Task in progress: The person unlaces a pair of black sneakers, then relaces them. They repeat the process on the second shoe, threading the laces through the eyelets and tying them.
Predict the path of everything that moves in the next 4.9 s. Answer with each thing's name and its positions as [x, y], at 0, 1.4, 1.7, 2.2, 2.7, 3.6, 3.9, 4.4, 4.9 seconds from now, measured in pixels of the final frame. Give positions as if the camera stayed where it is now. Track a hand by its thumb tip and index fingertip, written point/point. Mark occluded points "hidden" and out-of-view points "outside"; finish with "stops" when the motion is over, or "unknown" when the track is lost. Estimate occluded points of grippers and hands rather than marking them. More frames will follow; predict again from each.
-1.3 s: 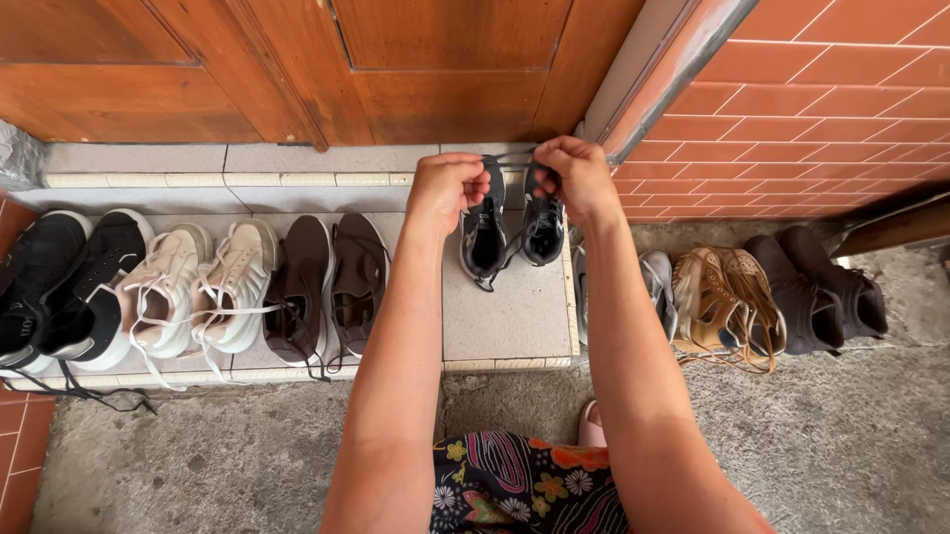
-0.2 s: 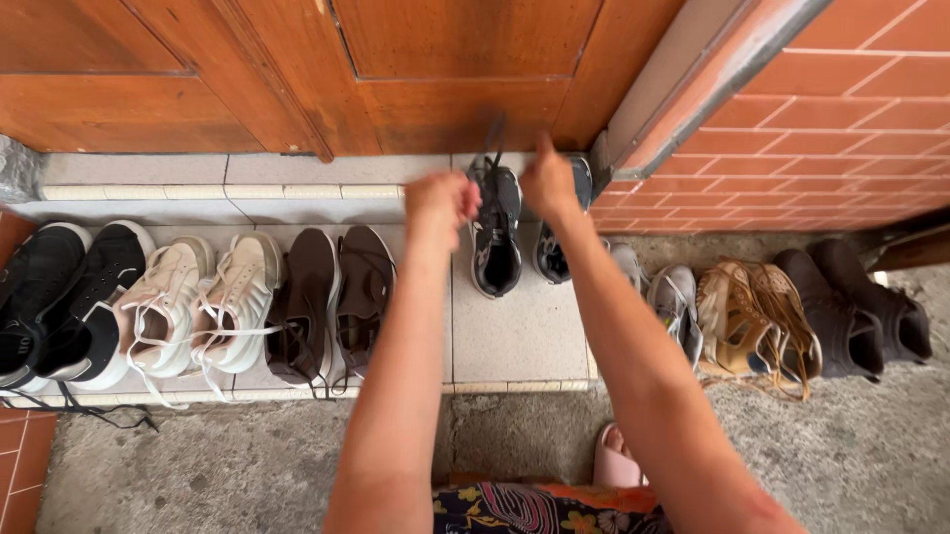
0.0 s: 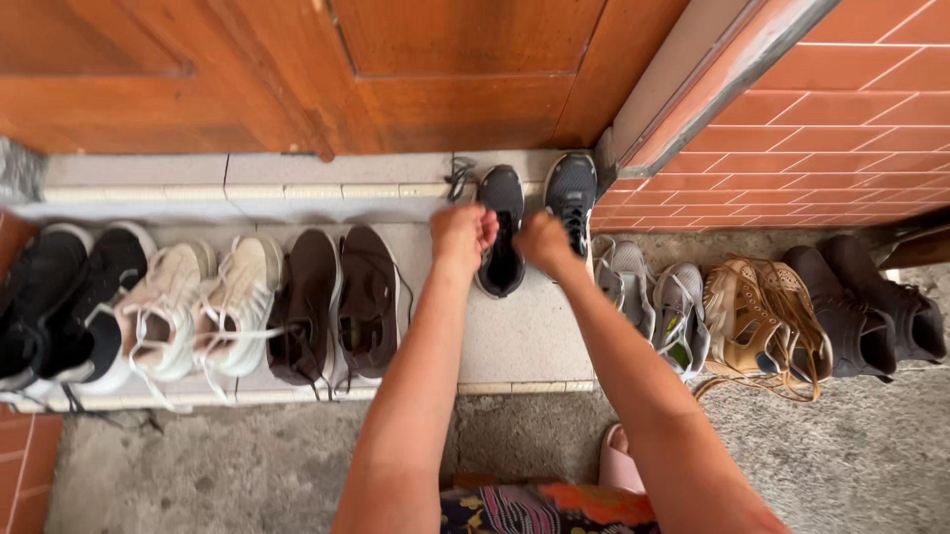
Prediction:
black mesh sneaker: [500, 228] [500, 228] [500, 228] [504, 245] stops
black shoelace: [463, 184] [515, 166] [496, 173] [500, 236] stops
left hand: [481, 210]/[482, 210] [513, 170]/[518, 162] [481, 170]/[477, 164] [492, 235]/[487, 234] [488, 229]/[485, 228] [491, 235]/[485, 233] [489, 235]/[485, 232] [488, 239]/[488, 238] [491, 230]/[488, 236]
right hand: [519, 238]/[526, 234] [524, 176]/[526, 176] [554, 175]/[552, 177] [524, 228]/[526, 230] [518, 233]/[523, 238] [520, 224]/[525, 240] [524, 231]/[528, 238] [510, 246]/[510, 240] [513, 251]/[512, 242]

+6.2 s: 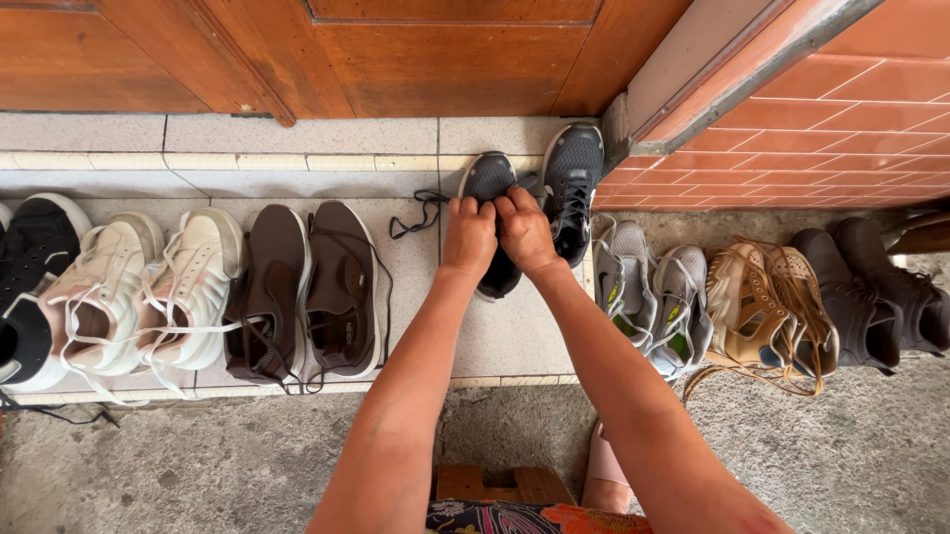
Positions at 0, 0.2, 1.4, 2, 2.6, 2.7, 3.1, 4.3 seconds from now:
black mesh sneaker: [493, 221] [493, 221] [491, 218] [498, 212] [504, 212] [504, 198] [506, 195] [497, 206]
black shoelace: [427, 208] [427, 207] [425, 204] [498, 193] [505, 171] [512, 164] [512, 166] [519, 118]
left hand: [484, 222]/[490, 212] [488, 217]/[489, 214] [488, 212]/[489, 209] [496, 187]/[495, 185] [502, 168]/[502, 162] [506, 162]/[506, 158] [509, 163]/[510, 158] outside/[476, 2]
right hand: [503, 216]/[496, 202] [499, 214]/[495, 200] [502, 212]/[495, 201] [508, 192]/[508, 188] [516, 169]/[515, 171] [518, 159]/[515, 163] [521, 152]/[517, 154] [483, 222]/[522, 210]

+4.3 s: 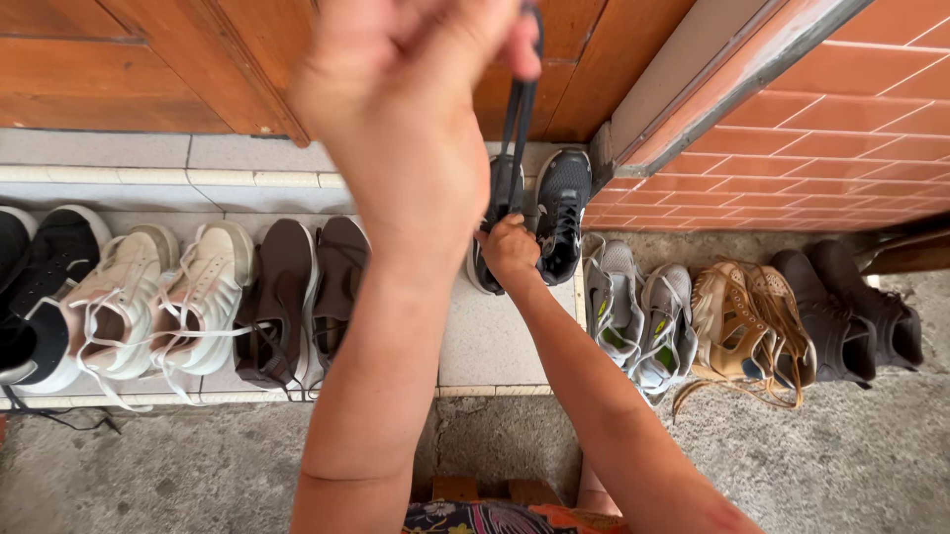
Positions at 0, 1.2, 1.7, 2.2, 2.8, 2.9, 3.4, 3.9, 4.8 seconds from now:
black shoelace: [515, 126] [549, 302] [554, 303] [533, 326] [488, 263] [515, 259] [514, 275] [491, 307] [502, 243]
left hand: [482, 14]/[483, 40] [568, 271]/[576, 265] [553, 291]/[552, 284] [515, 254]/[521, 261] [524, 265]/[521, 268] [525, 275]/[523, 279] [478, 228]/[485, 238] [488, 236]/[484, 251] [501, 247]/[478, 234]
right hand: [482, 237]/[519, 226] [518, 203]/[506, 228] [550, 247]/[531, 252] [536, 360]/[526, 358] [501, 238]/[506, 245] [508, 236]/[509, 228] [513, 273]/[507, 272] [526, 256]/[524, 240] [511, 254]/[520, 241]

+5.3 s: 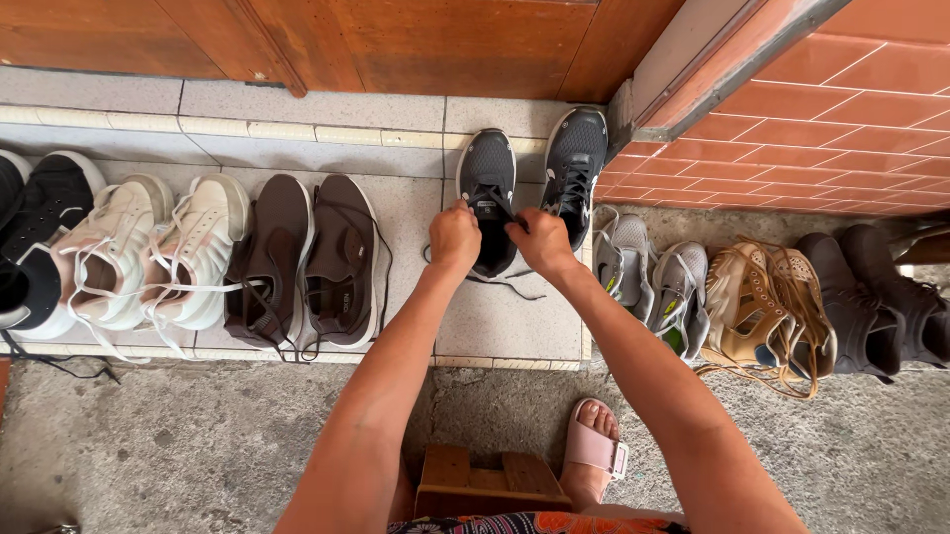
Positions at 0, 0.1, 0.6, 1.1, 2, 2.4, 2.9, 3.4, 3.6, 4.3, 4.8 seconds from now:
black mesh sneaker: [488, 200] [490, 202] [501, 188] [519, 187] stops
black shoelace: [500, 205] [504, 214] [596, 188] [595, 195] [547, 218] [548, 226] [544, 209] [530, 192] [529, 192] [526, 196] [543, 196]
left hand: [470, 211]/[467, 208] [470, 210]/[469, 203] [481, 208]/[484, 200] [560, 203]/[560, 204] [549, 243]/[557, 246] [544, 228]/[545, 234] [524, 215]/[531, 219] [533, 213]/[538, 195] [532, 216]/[532, 188] [520, 200]/[530, 189] [518, 198]/[525, 198]
right hand: [511, 227]/[519, 223] [517, 238]/[524, 236] [679, 205]/[671, 207] [660, 188]/[648, 183] [557, 227]/[548, 215] [567, 231]/[557, 220] [573, 203]/[572, 196] [547, 191]/[546, 190] [546, 190]/[544, 189] [540, 202]/[533, 193] [544, 224]/[548, 223]

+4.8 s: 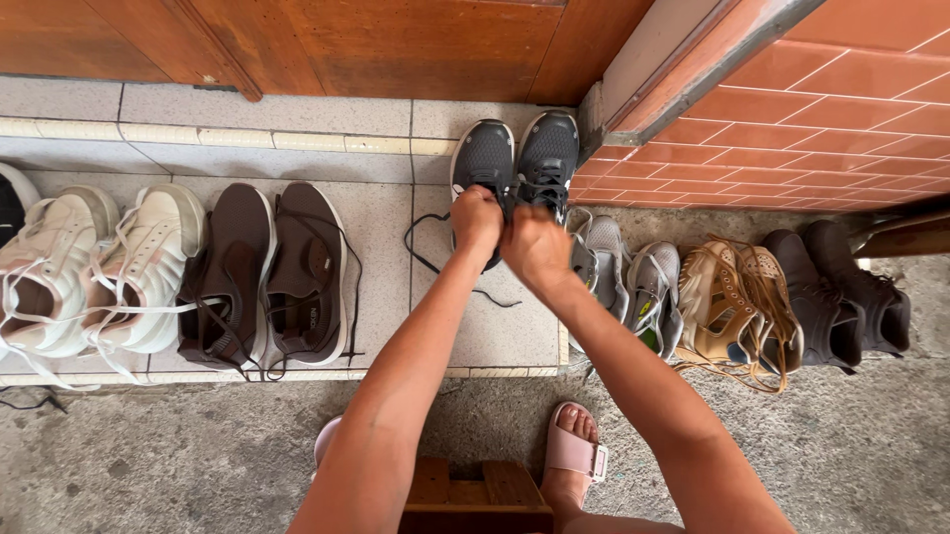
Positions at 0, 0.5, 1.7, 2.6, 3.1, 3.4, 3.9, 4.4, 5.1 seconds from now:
black mesh sneaker: [484, 187] [477, 188] [497, 166] [508, 236] [536, 214] [462, 195] [430, 175] [444, 183] [601, 206]
black shoelace: [514, 196] [515, 199] [523, 179] [527, 223] [566, 202] [528, 213] [482, 262] [490, 213] [546, 182]
left hand: [488, 198]/[495, 198] [483, 198]/[484, 194] [471, 240]/[432, 155] [490, 222]/[435, 171] [525, 222]/[458, 169] [450, 198]/[409, 152] [389, 184]/[354, 136] [401, 201]/[377, 136] [539, 221]/[511, 185]
right hand: [515, 224]/[520, 223] [486, 236]/[505, 230] [525, 205]/[538, 203] [540, 263]/[549, 272] [531, 246]/[536, 249] [501, 281]/[509, 287] [518, 351]/[510, 333] [517, 292]/[548, 260] [607, 240]/[607, 206]

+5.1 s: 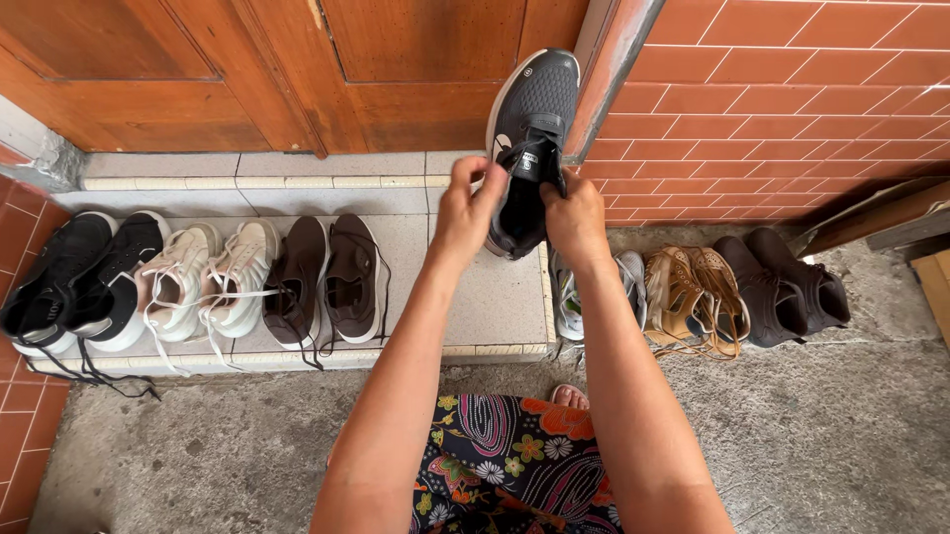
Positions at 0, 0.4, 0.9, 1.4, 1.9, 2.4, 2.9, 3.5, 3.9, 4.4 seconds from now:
black mesh sneaker: [530, 151] [522, 153] [531, 150] [561, 137] [524, 154] [521, 156] [521, 157] [518, 155] [505, 160] [478, 150]
black shoelace: [506, 154] [496, 171] [492, 187] [494, 213] [474, 173] [482, 171] [471, 177] [477, 173] [486, 167] [466, 170]
left hand: [502, 171]/[489, 161] [480, 181]/[476, 181] [479, 227]/[486, 207] [449, 248]/[448, 248] [390, 158]/[388, 159] [467, 158]/[468, 204] [410, 130]/[412, 162] [429, 154]/[445, 165] [500, 196]/[471, 187] [476, 185]/[472, 185]
right hand: [545, 185]/[546, 171] [542, 184]/[544, 169] [551, 177]/[557, 165] [576, 167]/[570, 163] [546, 183]/[544, 178] [543, 184]/[542, 181] [543, 186]/[543, 182] [541, 185]/[538, 185] [529, 190]/[531, 175] [492, 222]/[488, 183]

